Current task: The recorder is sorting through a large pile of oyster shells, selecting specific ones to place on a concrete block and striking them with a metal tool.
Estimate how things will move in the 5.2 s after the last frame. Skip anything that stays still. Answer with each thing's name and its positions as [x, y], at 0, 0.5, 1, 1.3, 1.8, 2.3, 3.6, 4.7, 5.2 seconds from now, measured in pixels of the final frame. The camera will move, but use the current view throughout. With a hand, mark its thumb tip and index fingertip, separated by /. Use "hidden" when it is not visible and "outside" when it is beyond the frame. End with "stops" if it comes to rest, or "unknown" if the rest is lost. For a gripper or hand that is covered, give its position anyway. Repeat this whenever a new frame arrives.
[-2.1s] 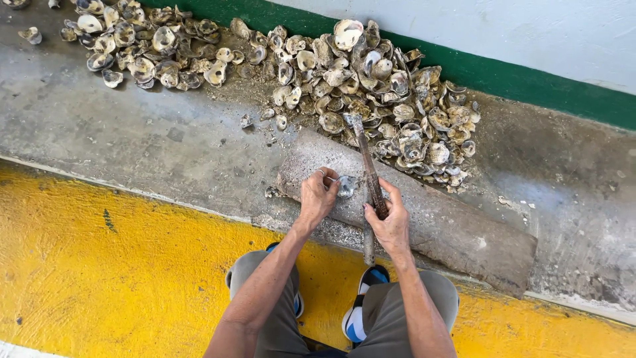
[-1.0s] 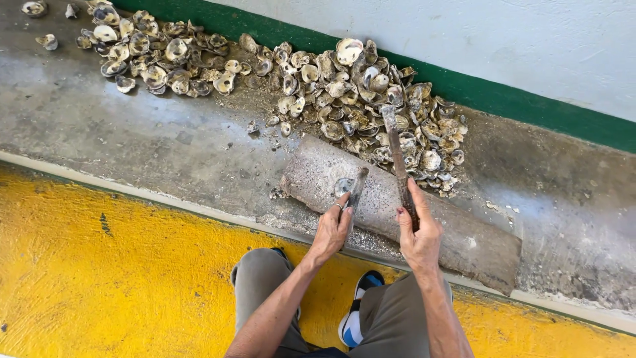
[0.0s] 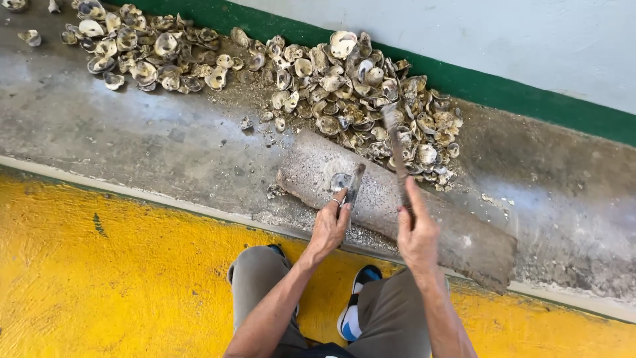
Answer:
long rusty metal striking bar: [399, 162] [383, 265] [392, 284] [408, 275] [403, 210] [370, 160] [378, 161] [373, 167] [373, 168]
short gray-handled punch tool: [352, 193] [352, 191] [352, 191] [355, 192] [350, 188] [346, 186] [368, 204] stops
long flat gray block: [397, 209] [397, 209] [399, 206] [403, 196] [405, 188] stops
left hand: [347, 204]/[343, 189] [346, 204]/[343, 189] [345, 204]/[342, 188] [349, 205]/[345, 190] [344, 197]/[344, 188] [340, 191]/[340, 182] [344, 173]/[338, 168] [309, 119]/[310, 113] [320, 127]/[318, 123]
right hand: [402, 210]/[412, 185] [390, 295]/[390, 270] [392, 318]/[397, 294] [409, 302]/[412, 280] [408, 257]/[417, 227] [384, 200]/[383, 175] [365, 197]/[379, 175] [362, 198]/[376, 179] [363, 199]/[376, 180]

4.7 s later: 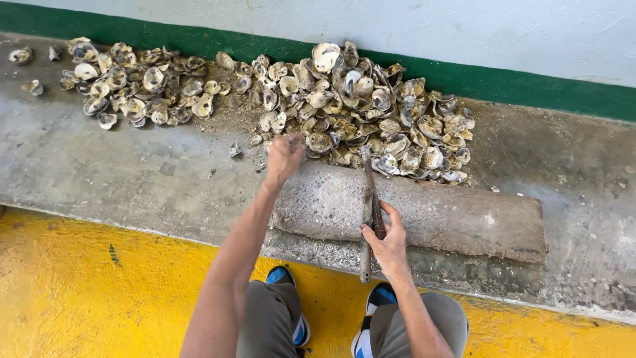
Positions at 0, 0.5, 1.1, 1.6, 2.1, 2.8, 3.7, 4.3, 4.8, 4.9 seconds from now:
long rusty metal striking bar: [372, 191] [373, 192] [390, 182] [372, 185] [362, 192] [368, 192] [373, 202] [384, 208] [377, 205] [383, 192]
short gray-handled punch tool: [367, 231] [367, 232] [378, 230] [370, 234] [352, 228] [333, 219] [333, 208] [339, 203] stops
round dark oyster shell: [318, 141] [321, 146] [346, 159] [355, 195] [357, 204] stops
left hand: [302, 144]/[303, 138] [316, 149]/[314, 145] [329, 162]/[333, 161] [336, 198]/[340, 196] [351, 249]/[346, 228] [323, 237]/[327, 221] [320, 220]/[321, 206] [332, 210]/[331, 199] [332, 214]/[331, 201] [332, 217]/[331, 204]
right hand: [362, 227]/[377, 204] [363, 227]/[377, 204] [377, 220]/[392, 198] [371, 227]/[380, 202] [363, 227]/[371, 204] [369, 223]/[376, 202] [379, 230]/[383, 203] [393, 247]/[399, 218] [389, 245]/[392, 212] [394, 241]/[399, 209]

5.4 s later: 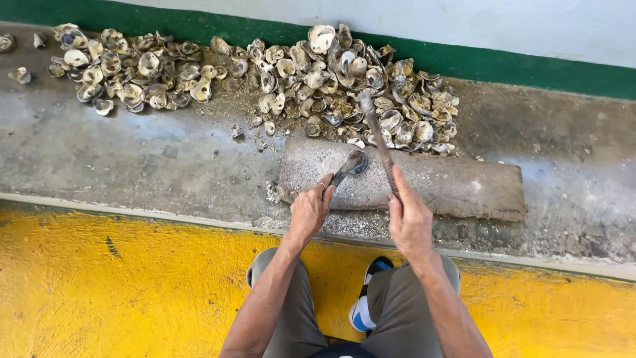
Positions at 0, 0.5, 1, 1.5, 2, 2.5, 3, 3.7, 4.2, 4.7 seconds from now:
long rusty metal striking bar: [383, 149] [362, 169] [361, 167] [368, 164] [371, 168] [374, 168] [374, 168] [373, 170] [369, 170] [366, 172]
short gray-handled punch tool: [339, 176] [352, 190] [361, 202] [367, 200] [366, 203] [369, 202] [368, 203] [368, 206] stops
round dark oyster shell: [358, 163] [358, 163] [352, 166] [351, 163] [349, 164] [333, 160] [294, 140] hidden hidden hidden
left hand: [332, 187]/[329, 174] [351, 206]/[342, 187] [340, 169]/[336, 160] [342, 172]/[341, 165] [338, 171]/[341, 166] [325, 168]/[322, 164] [289, 146]/[288, 144] [284, 116]/[280, 99] [303, 124]/[277, 97] [315, 134]/[292, 101]
right hand: [388, 199]/[392, 173] [360, 201]/[370, 178] [358, 201]/[369, 178] [365, 200]/[372, 178] [364, 205]/[375, 180] [367, 203]/[379, 182] [366, 203]/[377, 182] [365, 205]/[378, 183] [362, 207]/[375, 182] [361, 208]/[374, 183]

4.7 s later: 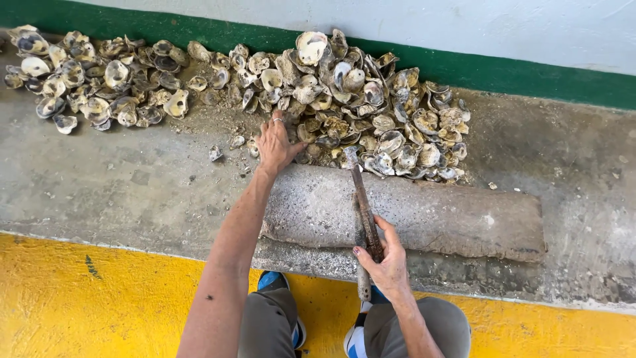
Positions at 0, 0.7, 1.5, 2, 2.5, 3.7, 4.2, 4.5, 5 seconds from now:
long rusty metal striking bar: [364, 205] [374, 203] [376, 206] [396, 212] [370, 211] [392, 215] [392, 223] [375, 232] [388, 225]
short gray-handled punch tool: [362, 249] [367, 245] [367, 245] [387, 246] [372, 255] [346, 237] stops
left hand: [307, 147]/[279, 110] [321, 182]/[317, 160] [318, 158]/[321, 158] [335, 200]/[336, 198] [341, 196]/[340, 194] [337, 263]/[336, 242] stops
right hand: [357, 249]/[372, 217] [363, 246]/[377, 217] [365, 248]/[380, 219] [385, 246]/[398, 218] [369, 252]/[378, 221] [402, 266]/[409, 238] [402, 271]/[406, 243] [392, 272]/[391, 246] [405, 276]/[408, 250]

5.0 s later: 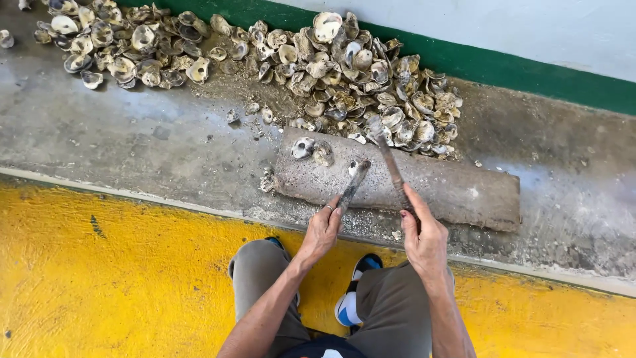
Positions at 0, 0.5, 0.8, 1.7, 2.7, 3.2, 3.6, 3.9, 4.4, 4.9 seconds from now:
long rusty metal striking bar: [393, 167] [383, 170] [384, 169] [390, 169] [390, 172] [398, 167] [384, 168] [380, 170] [386, 169] [387, 170]
short gray-handled punch tool: [351, 189] [364, 196] [378, 212] [378, 212] [377, 214] [384, 210] [377, 212] stops
small white and gray oyster shell: [356, 168] [356, 168] [356, 168] [344, 173] hidden hidden hidden hidden hidden hidden
tan and dark oyster shell: [322, 153] [322, 153] [322, 153] [322, 153] [325, 152] [353, 166] [359, 168] stops
left hand: [340, 209]/[338, 196] [359, 217]/[354, 198] [354, 196]/[355, 188] [342, 170]/[339, 167] [327, 156]/[327, 146] [345, 159]/[346, 160] [351, 162]/[353, 162] [354, 164]/[358, 163] [351, 163]/[352, 161] [346, 161]/[348, 156]
right hand: [404, 212]/[409, 187] [375, 202]/[389, 178] [374, 203]/[390, 177] [377, 204]/[394, 180] [376, 204]/[392, 183] [383, 202]/[401, 180] [374, 205]/[392, 179] [371, 205]/[388, 179] [374, 204]/[393, 180] [376, 204]/[396, 180]

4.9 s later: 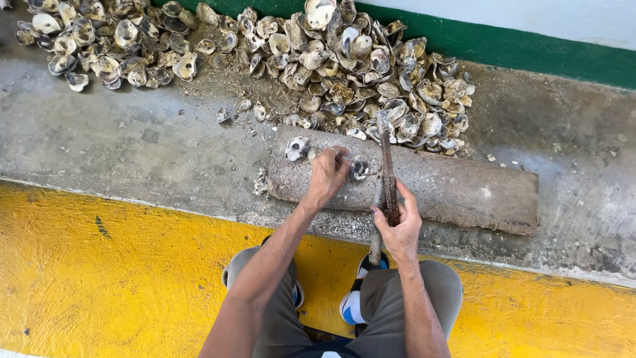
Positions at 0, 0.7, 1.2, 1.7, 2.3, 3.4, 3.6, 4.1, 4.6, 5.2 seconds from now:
long rusty metal striking bar: [388, 171] [392, 168] [410, 167] [402, 169] [397, 171] [403, 176] [385, 186] [400, 175] [408, 185] [383, 192]
short gray-handled punch tool: [378, 219] [366, 191] [344, 178] [337, 178] [336, 181] [336, 184] stops
left hand: [344, 160]/[346, 154] [357, 212]/[359, 190] [336, 185]/[337, 172] [328, 185]/[330, 174] [326, 189]/[329, 177] [328, 190]/[329, 177] [326, 194]/[328, 180] [332, 193]/[334, 179] stops
right hand: [376, 209]/[397, 181] [385, 207]/[400, 185] [396, 205]/[410, 183] [392, 206]/[405, 184] [388, 208]/[402, 185] [407, 216]/[411, 188] [402, 222]/[400, 193] [412, 219]/[413, 191] [416, 226]/[422, 199] [402, 228]/[403, 201]

